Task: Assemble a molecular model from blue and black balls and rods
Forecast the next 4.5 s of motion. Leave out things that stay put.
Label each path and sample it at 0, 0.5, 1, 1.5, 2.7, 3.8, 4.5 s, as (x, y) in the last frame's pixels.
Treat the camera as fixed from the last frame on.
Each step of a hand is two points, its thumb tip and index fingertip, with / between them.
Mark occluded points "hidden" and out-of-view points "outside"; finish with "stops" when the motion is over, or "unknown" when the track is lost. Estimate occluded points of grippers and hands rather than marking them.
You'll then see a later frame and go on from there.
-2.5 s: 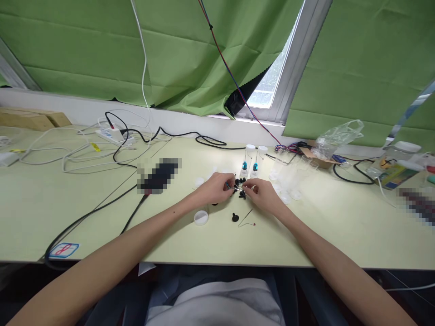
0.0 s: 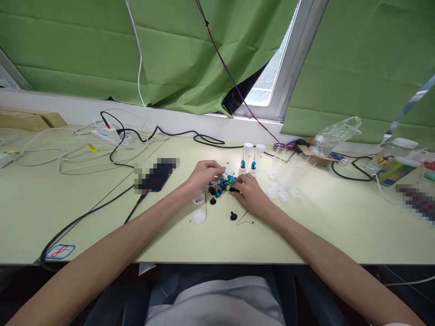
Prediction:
blue ball-and-rod model piece: (230, 179) (230, 178) (229, 176) (229, 175) (231, 174) (233, 172) (232, 170)
right hand: (233, 191)/(229, 189) (232, 191)/(231, 191) (233, 190)/(228, 189) (233, 189)/(230, 189) (242, 174)/(240, 171) stops

